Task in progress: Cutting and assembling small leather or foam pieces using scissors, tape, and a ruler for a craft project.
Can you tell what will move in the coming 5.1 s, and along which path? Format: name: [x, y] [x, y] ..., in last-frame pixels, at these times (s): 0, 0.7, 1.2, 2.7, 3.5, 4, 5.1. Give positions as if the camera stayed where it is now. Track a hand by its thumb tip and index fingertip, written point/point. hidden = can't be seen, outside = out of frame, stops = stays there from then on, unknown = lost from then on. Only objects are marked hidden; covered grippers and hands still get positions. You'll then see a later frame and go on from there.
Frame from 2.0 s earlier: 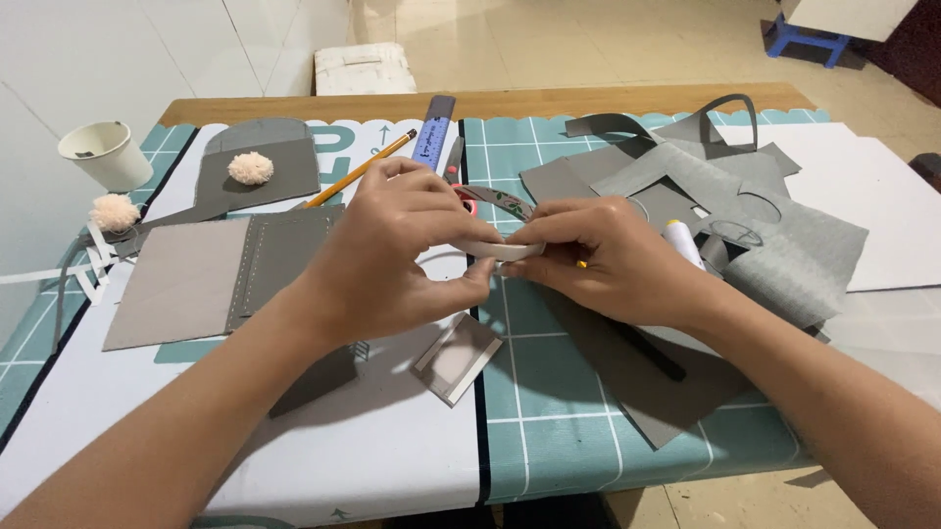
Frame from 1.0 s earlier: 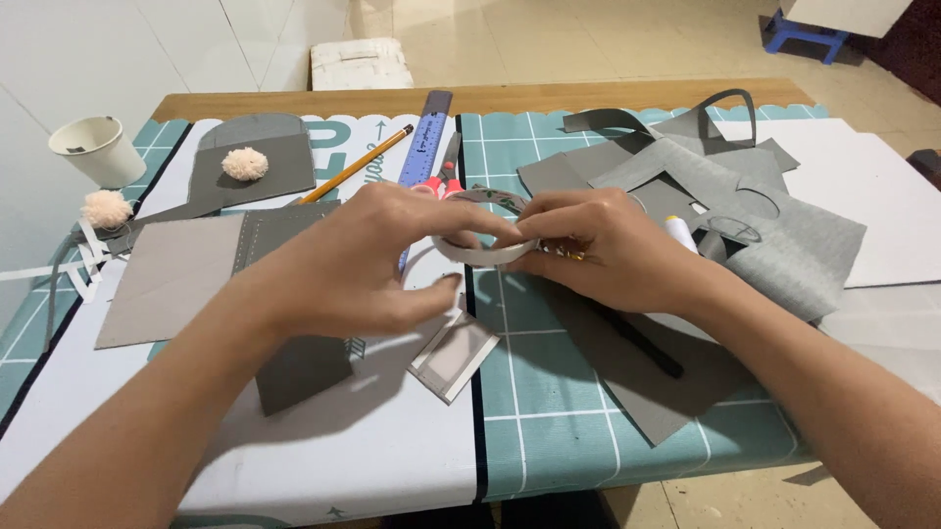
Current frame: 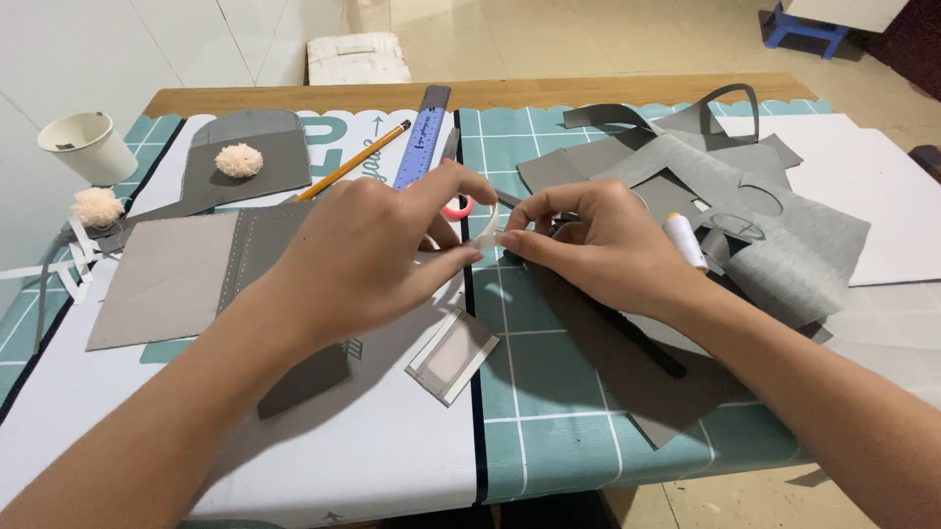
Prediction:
roll of double-sided tape: [466, 220] [453, 258] [454, 259] [447, 189] [437, 179] [442, 203] [427, 182]
yellow-handled scissors: [556, 220] [556, 220] [556, 220] [564, 222] [595, 183] [576, 206] [584, 156]
left hand: [478, 258]/[484, 204] [445, 308]/[469, 310] [432, 308]/[474, 316] [461, 213]/[460, 157] [456, 205]/[447, 149] [460, 222]/[453, 172] [443, 206]/[413, 98]
right hand: [499, 234]/[507, 247] [511, 319]/[507, 318] [512, 328]/[508, 333] [611, 257]/[586, 236] [633, 211]/[583, 181] [609, 242]/[565, 197] [587, 185]/[590, 140]

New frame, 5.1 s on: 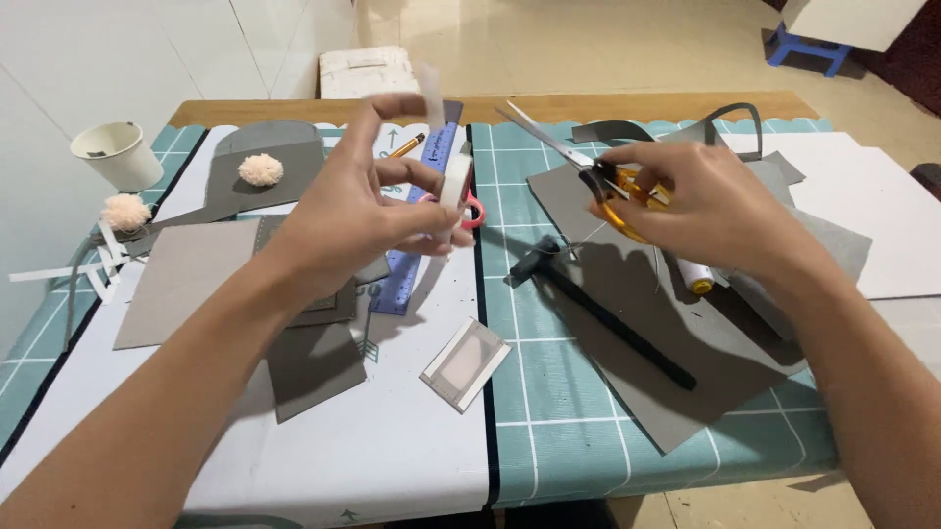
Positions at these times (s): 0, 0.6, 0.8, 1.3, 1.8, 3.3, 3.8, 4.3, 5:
roll of double-sided tape: [453, 198] [511, 159] stops
yellow-handled scissors: [595, 175] [605, 175] [612, 170] [612, 157] [588, 175] [531, 232] [529, 231] [526, 230] [525, 224]
short cut strip of white tape: [432, 97] [492, 116] [508, 121] [543, 132] [553, 191] [457, 141] [459, 142] [457, 145] [450, 141]
left hand: [462, 220]/[435, 118] [510, 191]/[496, 141] [512, 189]/[514, 145] [547, 192]/[536, 142] [541, 262]/[543, 197] [463, 157]/[452, 132] [463, 160]/[452, 134] [464, 155]/[451, 142] [433, 139]/[442, 142]
right hand: [597, 202]/[599, 159] [607, 205]/[611, 162] [615, 203]/[620, 160] [609, 182]/[621, 145] [565, 218]/[557, 172] [530, 262]/[505, 210] [527, 263]/[505, 206] [522, 265]/[510, 201] [531, 261]/[523, 199]

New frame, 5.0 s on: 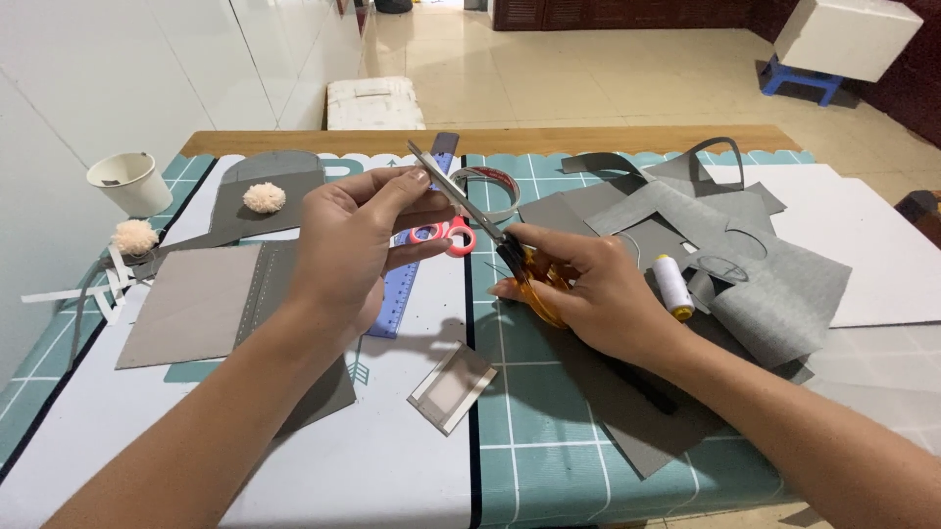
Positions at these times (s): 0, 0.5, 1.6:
yellow-handled scissors: [510, 251] [532, 228] [510, 238]
short cut strip of white tape: [438, 175] [444, 179] [432, 135]
left hand: [422, 174]/[431, 176] [432, 168]/[441, 162] [423, 214]/[416, 129]
right hand: [517, 287]/[509, 228] [535, 265]/[527, 206] [532, 266]/[518, 212]

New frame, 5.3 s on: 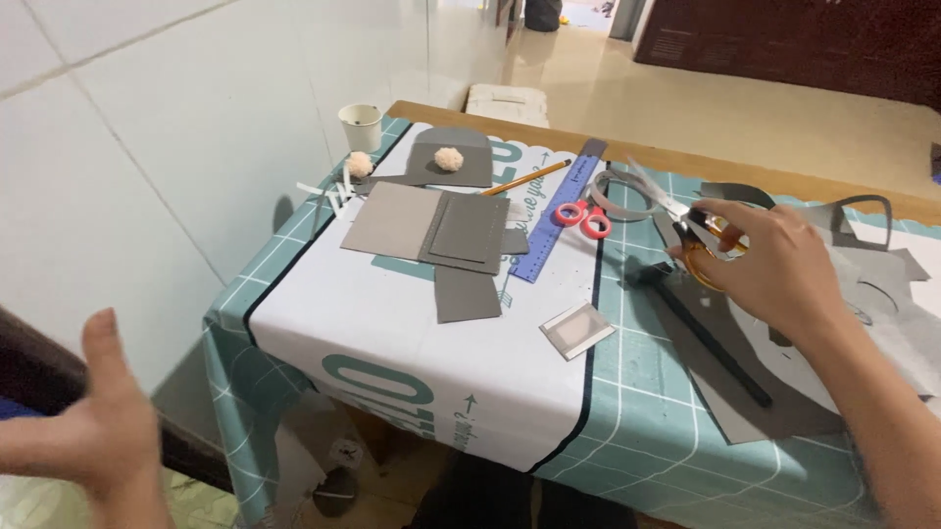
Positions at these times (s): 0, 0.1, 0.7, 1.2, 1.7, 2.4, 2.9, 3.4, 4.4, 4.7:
yellow-handled scissors: [688, 226] [700, 233] [710, 233] [720, 231] stops
small gray leather window frame piece: [576, 331] [576, 331] [576, 331] [589, 326] [605, 300] [663, 223] [655, 222] [670, 202] [678, 233] [674, 236]
right hand: [680, 252]/[696, 207] [696, 255]/[706, 214] [697, 255]/[675, 228] [651, 270]/[642, 262] [624, 301]/[617, 286] [697, 224]/[679, 224] [678, 235]/[664, 238] [676, 239]/[661, 245] [665, 243]/[656, 261] [664, 245]/[657, 267]

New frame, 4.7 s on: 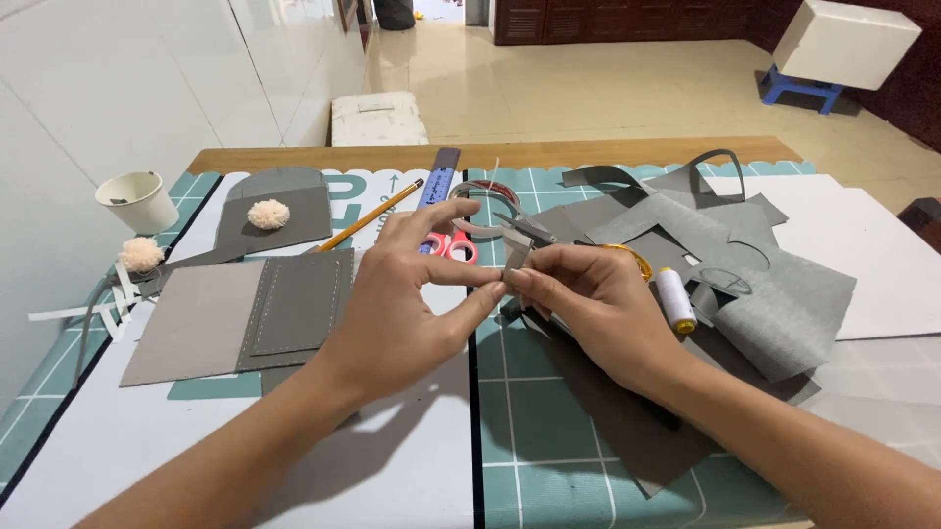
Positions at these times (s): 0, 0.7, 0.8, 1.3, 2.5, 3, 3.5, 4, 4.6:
small gray leather window frame piece: [518, 264] [516, 268] [516, 268] [501, 256] [497, 240] [492, 246] [477, 262] [472, 285] [477, 296]
left hand: [501, 285]/[512, 275] [504, 293]/[514, 280] [498, 287]/[508, 279] [504, 290]/[501, 278] [125, 284]/[102, 302] [97, 227]/[88, 208] [478, 266]/[483, 255] [489, 288]/[505, 273] [475, 287]/[494, 275]
right hand: [513, 274]/[515, 298] [516, 278]/[511, 293] [515, 280]/[511, 292] [511, 279]/[508, 297] [524, 262]/[520, 275] [520, 268]/[518, 282] [510, 278]/[498, 265] [498, 299]/[483, 294] [498, 303]/[476, 292]

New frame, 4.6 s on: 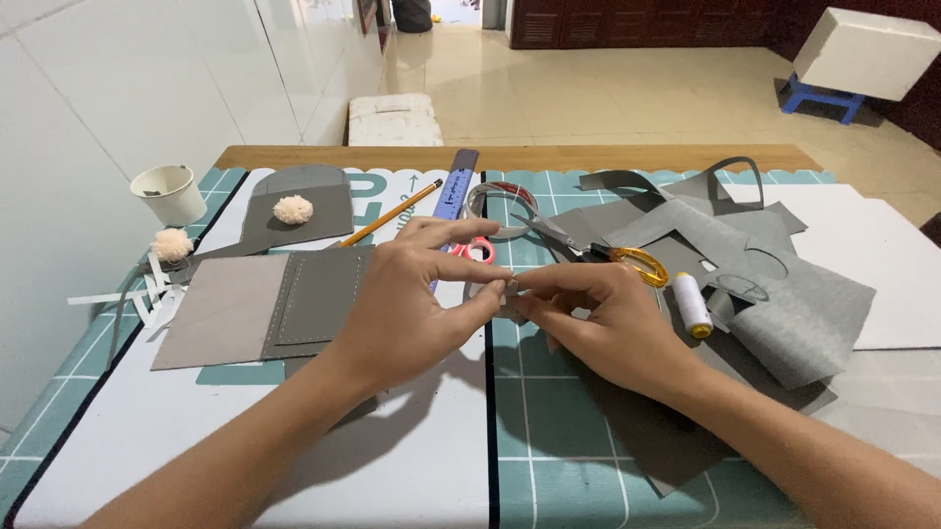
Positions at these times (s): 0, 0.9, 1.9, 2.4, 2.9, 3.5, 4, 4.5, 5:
small gray leather window frame piece: [500, 295] [488, 279] [511, 236] [504, 263] [543, 265] [526, 315] stops
left hand: [498, 286]/[517, 275] [351, 174]/[350, 161] [357, 185]/[343, 157] [480, 255]/[472, 250] [511, 283]/[509, 260] [484, 282]/[493, 234] [496, 288]/[492, 259] [502, 293]/[492, 266] [504, 294]/[487, 272]
right hand: [519, 303]/[498, 292] [522, 296]/[517, 302] [541, 265]/[535, 272] [540, 270]/[530, 264] [536, 258]/[531, 264] [513, 304]/[503, 317] [511, 311]/[489, 312] [510, 313]/[490, 315] [511, 314]/[493, 323]

